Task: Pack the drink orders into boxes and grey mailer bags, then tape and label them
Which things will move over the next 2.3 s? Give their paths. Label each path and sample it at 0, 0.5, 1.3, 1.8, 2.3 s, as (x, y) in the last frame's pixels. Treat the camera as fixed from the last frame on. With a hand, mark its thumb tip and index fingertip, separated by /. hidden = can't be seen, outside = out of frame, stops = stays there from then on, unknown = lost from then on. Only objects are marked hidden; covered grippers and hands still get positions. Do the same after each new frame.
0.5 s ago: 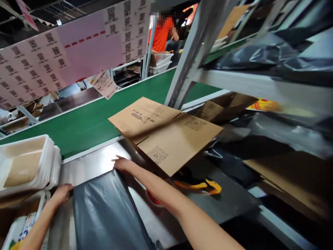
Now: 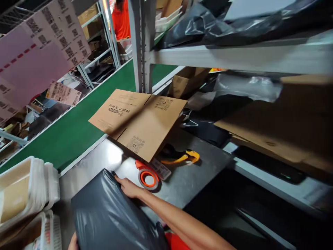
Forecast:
grey mailer bag parcel: (109, 220) (108, 229) (109, 233) (106, 228) (106, 228)
orange tape dispenser: (148, 178) (149, 178) (132, 183) (112, 171) (115, 174)

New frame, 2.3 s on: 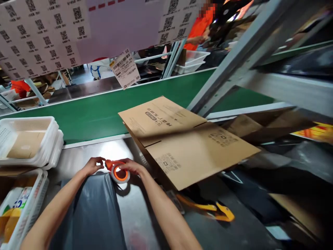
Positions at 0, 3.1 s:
grey mailer bag parcel: (94, 215) (90, 189)
orange tape dispenser: (120, 173) outside
left hand: (103, 166)/(107, 161) (60, 184)/(52, 194)
right hand: (119, 168)/(114, 164) outside/(110, 244)

